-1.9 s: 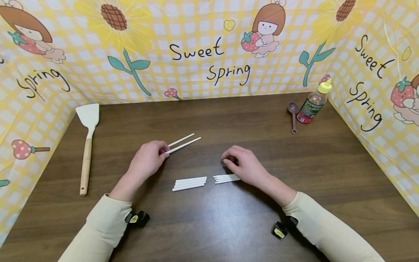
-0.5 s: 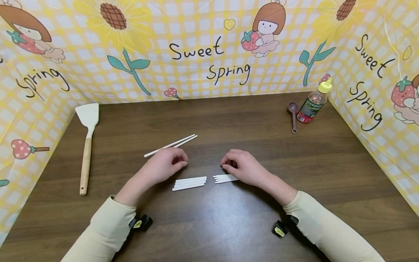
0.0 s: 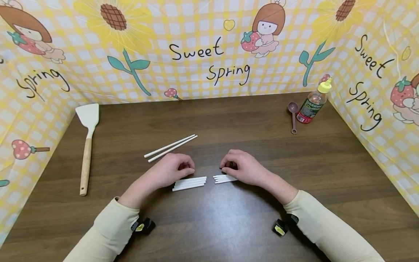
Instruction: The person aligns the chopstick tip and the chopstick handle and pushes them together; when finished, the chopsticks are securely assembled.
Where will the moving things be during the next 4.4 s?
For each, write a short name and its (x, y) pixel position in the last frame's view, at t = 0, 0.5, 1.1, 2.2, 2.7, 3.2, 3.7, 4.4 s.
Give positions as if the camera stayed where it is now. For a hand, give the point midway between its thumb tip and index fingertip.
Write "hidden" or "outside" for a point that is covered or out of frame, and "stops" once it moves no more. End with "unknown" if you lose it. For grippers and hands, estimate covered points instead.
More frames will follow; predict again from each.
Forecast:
white chopstick handle: (191, 179) (191, 179) (193, 176) (191, 173) (190, 169) (187, 160) (190, 159) (190, 162)
white chopstick tip: (226, 175) (226, 175) (222, 173) (223, 171) (225, 161) (226, 159) (225, 160) (223, 163)
left hand: (187, 171) (188, 176) (188, 174) (185, 173) (185, 169) (185, 160) (187, 161) (189, 164)

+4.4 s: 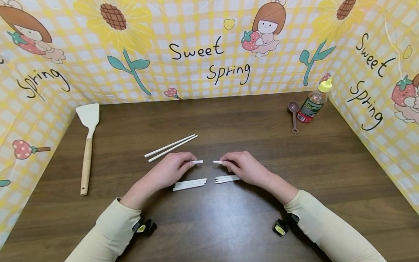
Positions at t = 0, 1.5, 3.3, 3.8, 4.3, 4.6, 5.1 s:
white chopstick handle: (191, 162) (197, 168) (199, 171) stops
white chopstick tip: (223, 162) (219, 168) hidden (216, 171) stops
left hand: (189, 164) (195, 169) (197, 172) stops

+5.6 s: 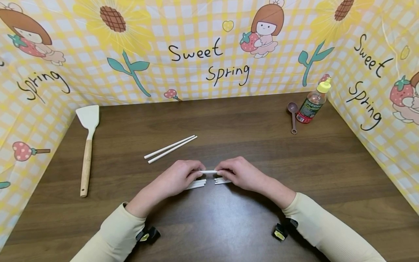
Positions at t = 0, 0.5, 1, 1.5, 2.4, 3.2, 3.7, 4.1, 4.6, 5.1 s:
white chopstick handle: (199, 172) (197, 170) (197, 170) (196, 167) (185, 161) (175, 156) (171, 156) (171, 154) (168, 156) (164, 159)
white chopstick tip: (215, 172) (216, 170) (216, 169) (218, 167) (208, 155) (196, 147) (190, 145) stops
left hand: (197, 173) (196, 171) (195, 171) (191, 168) (179, 161) (168, 158) (163, 156) (165, 156) (177, 162) (186, 170)
right hand: (210, 173) (210, 171) (210, 170) (211, 166) (214, 162) (213, 163) (212, 164) (212, 165) (212, 167) (213, 170)

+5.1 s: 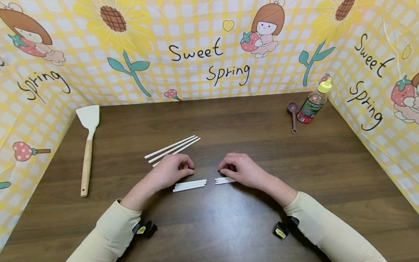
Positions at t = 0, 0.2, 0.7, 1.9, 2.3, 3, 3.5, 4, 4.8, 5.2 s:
white chopstick handle: (191, 182) (191, 182) (191, 182) (195, 177) (193, 175) (193, 173) (192, 167) (192, 164) (196, 167) (197, 168)
white chopstick tip: (226, 178) (226, 178) (226, 178) (221, 176) (223, 174) (222, 170) (223, 165) (221, 167) stops

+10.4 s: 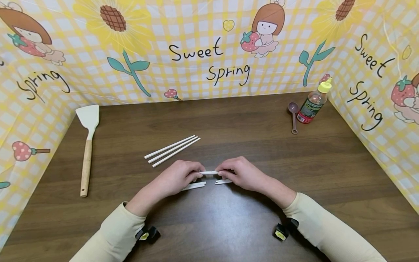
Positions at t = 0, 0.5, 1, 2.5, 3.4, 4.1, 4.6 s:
white chopstick handle: (200, 172) (199, 170) (198, 169) (178, 158) hidden (165, 160) (165, 160)
white chopstick tip: (216, 172) (216, 170) (217, 168) (199, 148) (192, 147) stops
left hand: (197, 174) (196, 171) (194, 169) (170, 159) (172, 160) (188, 173) (190, 177)
right hand: (210, 173) (210, 171) (210, 169) (214, 163) (212, 167) (212, 171) (212, 175)

